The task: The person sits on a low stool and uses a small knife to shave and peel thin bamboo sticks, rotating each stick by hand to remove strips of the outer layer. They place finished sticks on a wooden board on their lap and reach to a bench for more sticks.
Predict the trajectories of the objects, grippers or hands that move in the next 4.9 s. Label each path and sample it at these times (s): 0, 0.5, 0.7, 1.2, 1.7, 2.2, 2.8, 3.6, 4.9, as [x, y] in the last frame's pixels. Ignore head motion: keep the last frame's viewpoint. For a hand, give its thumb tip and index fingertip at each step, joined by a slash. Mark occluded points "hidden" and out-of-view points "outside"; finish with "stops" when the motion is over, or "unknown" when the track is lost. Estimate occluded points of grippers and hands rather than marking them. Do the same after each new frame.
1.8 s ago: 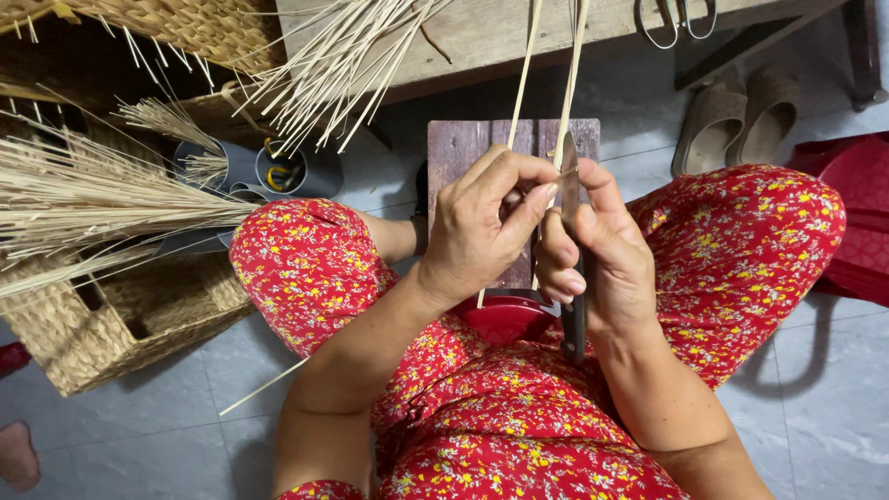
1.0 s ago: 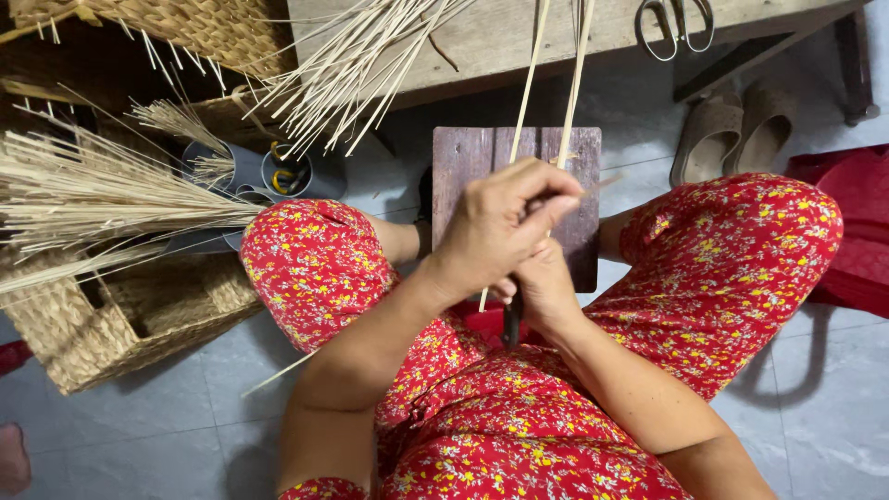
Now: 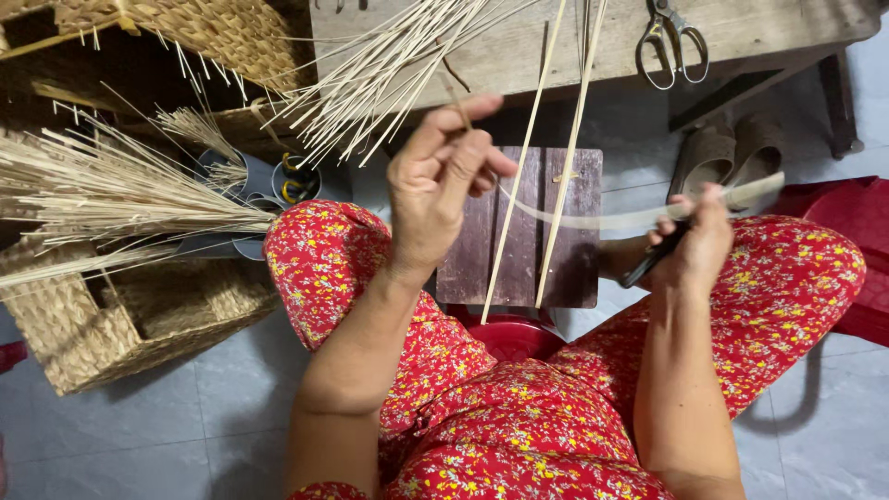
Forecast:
small black-handled knife: [672, 239] [851, 267] [859, 304] [600, 268] [569, 251] [554, 264] [548, 265] [550, 266] [572, 270]
thin bamboo stick: [590, 222] [605, 291] [513, 341] [489, 340] [476, 334] [477, 329] [477, 340] [474, 320] [505, 335]
left hand: [481, 137]/[494, 112] [439, 132]/[451, 108] [449, 130]/[456, 111] [559, 203]/[574, 151] [540, 198]/[555, 144] [530, 182]/[535, 164] [526, 185]/[531, 164] [526, 191]/[535, 169] [544, 201]/[542, 188]
right hand: [715, 187]/[700, 195] outside/[877, 240] outside [617, 233]/[616, 156] [586, 216]/[580, 157] [570, 228]/[556, 170] [564, 230]/[553, 172] [566, 229]/[556, 177] [580, 225]/[568, 189]

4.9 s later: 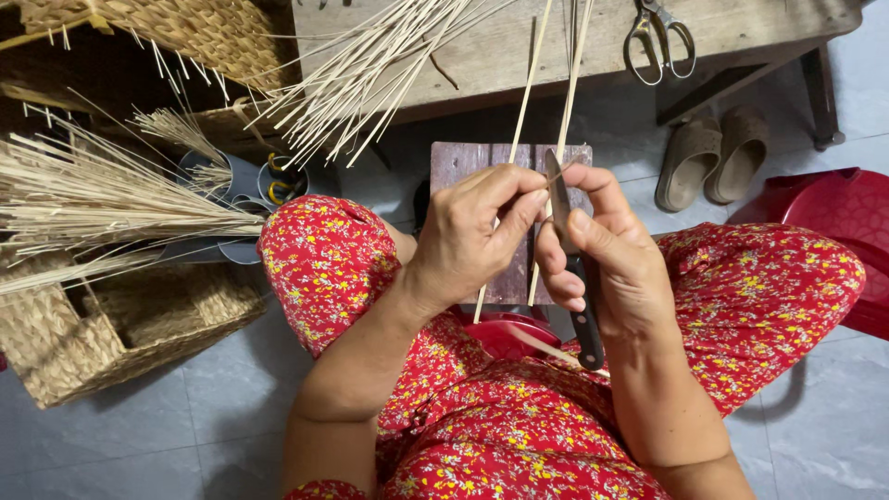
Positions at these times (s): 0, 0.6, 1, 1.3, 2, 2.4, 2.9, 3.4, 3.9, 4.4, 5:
small black-handled knife: [572, 260] [540, 262] [510, 281] [532, 254] [516, 308] [540, 267] [519, 327] [521, 310] [530, 313] [535, 315] [537, 287]
thin bamboo stick: [507, 326] [488, 292] [447, 198] [478, 157] [440, 139] [492, 196] [459, 159] [419, 41] hidden hidden hidden
left hand: [543, 190]/[541, 177] [513, 164]/[502, 162] [432, 97]/[430, 97] [494, 166]/[500, 131] [434, 83]/[441, 79] [508, 197]/[508, 174] [446, 102]/[456, 111] [418, 51]/[409, 54] [457, 51]/[433, 0] [414, 32]/[426, 16] [490, 144]/[475, 138]
right hand: [580, 213]/[567, 178] [520, 217]/[510, 193] [477, 238]/[463, 219] [510, 206]/[500, 185] [477, 268]/[466, 256] [514, 226]/[507, 211] [487, 286]/[477, 277] [501, 270]/[492, 259] [497, 265]/[488, 256] [499, 266]/[490, 256] [525, 242]/[515, 231]

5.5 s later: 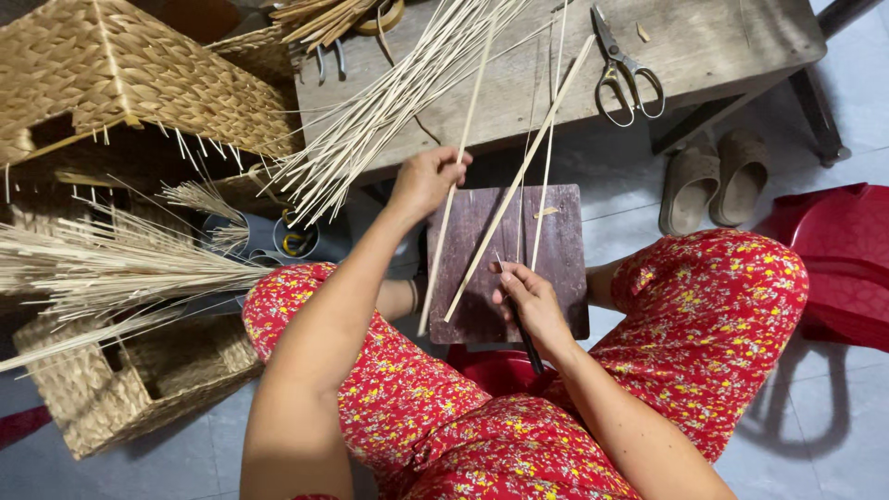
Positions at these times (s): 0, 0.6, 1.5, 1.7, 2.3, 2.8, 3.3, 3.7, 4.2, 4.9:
small black-handled knife: [518, 319] [508, 312] [569, 252] [591, 251] [564, 268] [559, 276] [551, 273] [547, 276] [526, 294] [478, 299]
thin bamboo stick: [458, 164] [483, 183] [462, 184] [506, 187] [528, 192] [527, 199] [524, 207] [523, 208] [524, 196] [342, 173]
left hand: [461, 171]/[466, 166] [481, 145]/[484, 132] [479, 181]/[488, 145] [508, 194]/[522, 161] [519, 215]/[536, 171] [523, 220]/[539, 175] [517, 217]/[532, 183] [516, 218]/[517, 204] [535, 188]/[529, 167] [55, 98]/[35, 163]
right hand: [505, 274]/[491, 267] [481, 286]/[478, 294] [591, 223]/[569, 171] [608, 231]/[624, 141] [581, 236]/[571, 171] [576, 238]/[566, 180] [565, 234]/[556, 185] [555, 229]/[547, 192] [515, 238]/[509, 212] [447, 256]/[439, 240]

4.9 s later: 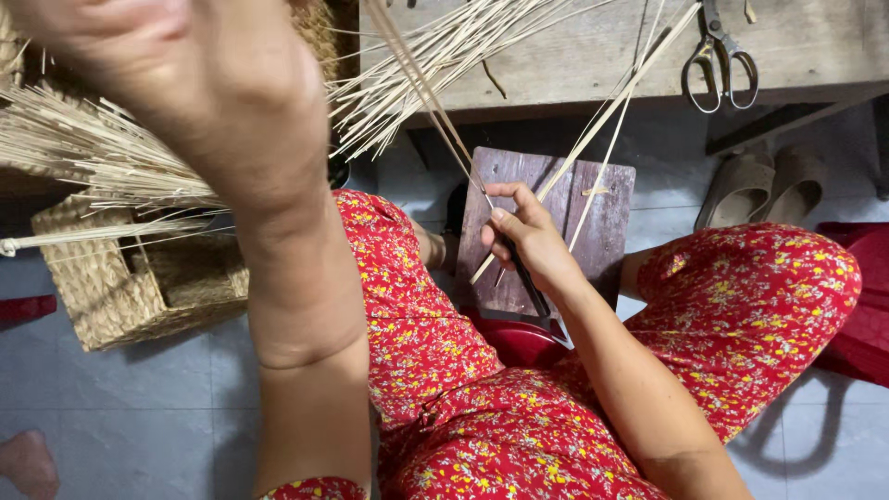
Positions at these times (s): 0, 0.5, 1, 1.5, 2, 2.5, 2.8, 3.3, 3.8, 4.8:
small black-handled knife: [517, 261] [546, 242] [548, 238] [801, 248] [792, 219] [661, 213] [630, 214] [582, 231] [716, 264] [656, 276]
thin bamboo stick: [431, 104] [439, 96] [449, 87] [885, 195] [782, 191] [666, 163] [628, 167] [577, 289] [699, 220] [648, 198]
left hand: outside/[170, 24] [12, 23]/[19, 51] outside outside outside [497, 97]/[502, 50] [546, 203]/[596, 186] [638, 397]/[696, 403] [682, 232]/[749, 204] [639, 204]/[667, 177]
right hand: [495, 213]/[488, 196] [547, 187]/[542, 174] [524, 212]/[510, 204] [882, 186]/[856, 195] [826, 169]/[819, 166] [670, 162]/[663, 156] [631, 165]/[621, 161] [554, 216]/[549, 225] [762, 233]/[747, 174] [689, 245]/[687, 188]

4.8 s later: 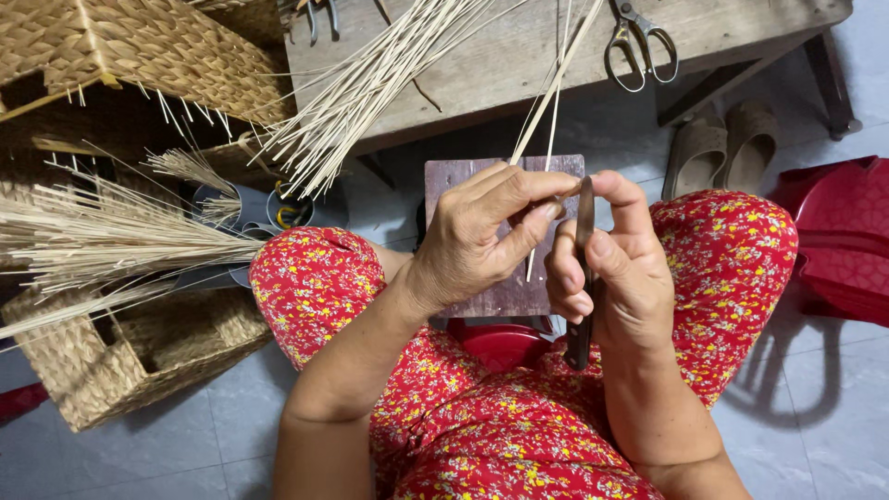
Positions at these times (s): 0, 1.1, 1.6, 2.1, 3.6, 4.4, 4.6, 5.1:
small black-handled knife: [582, 271] [579, 275] [580, 275] [577, 271] [535, 277] [506, 295] [481, 316] [521, 264]
thin bamboo stick: [558, 199] [563, 210] [564, 207] [559, 207] [535, 163] [511, 141] [457, 142] [353, 118]
left hand: [551, 206]/[565, 178] [540, 220]/[562, 195] [548, 219]/[558, 199] [544, 223]/[547, 203] [514, 184]/[519, 136] [518, 137]/[511, 129] [443, 83]/[443, 83] [232, 47]/[255, 65]
right hand: [603, 238]/[596, 182] [598, 239]/[589, 203] [597, 234]/[589, 194] [588, 230]/[577, 195] [502, 211]/[498, 202] [452, 248]/[451, 241] [434, 266]/[432, 261] [494, 209]/[492, 195]

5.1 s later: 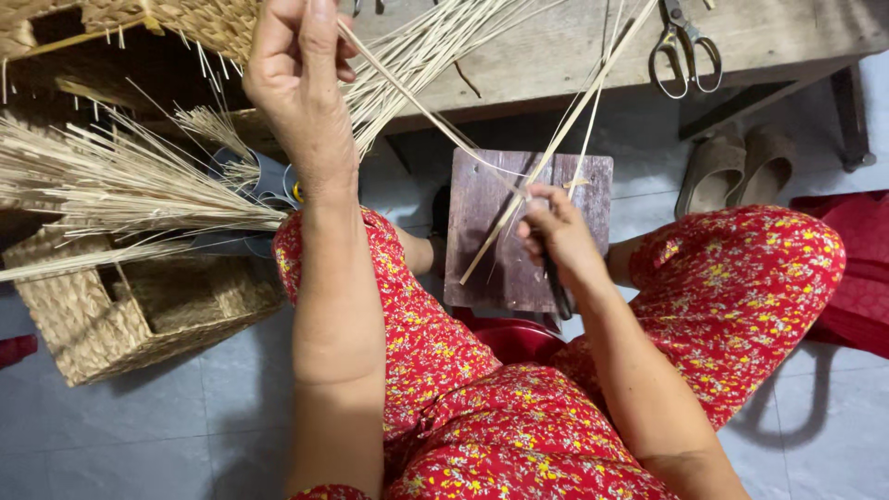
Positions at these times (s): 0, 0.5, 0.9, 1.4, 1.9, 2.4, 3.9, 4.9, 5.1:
small black-handled knife: [550, 264] [609, 240] [559, 208] [598, 205] [680, 158] [678, 163] [786, 97] [820, 182] [865, 195]
thin bamboo stick: [410, 97] [408, 109] [510, 157] [589, 167] [679, 117] [697, 111] hidden [759, 124] [761, 95]
split bamboo strip: hidden hidden hidden [456, 138] [398, 98] [399, 104] [352, 72] hidden hidden
left hand: [314, 6]/[331, 29] [339, 12]/[342, 8] [503, 80]/[504, 62] [440, 68]/[441, 54] [367, 63]/[371, 51] [362, 69]/[365, 58] [232, 91]/[228, 85] [566, 162]/[576, 113] [485, 109]/[489, 76]
right hand: [530, 206]/[527, 192] [559, 231]/[553, 193] [525, 177]/[529, 180] [594, 158]/[586, 161] [682, 115]/[677, 114] [710, 111]/[701, 118] [788, 39]/[790, 13] [846, 140]/[799, 137] [877, 152]/[838, 160]

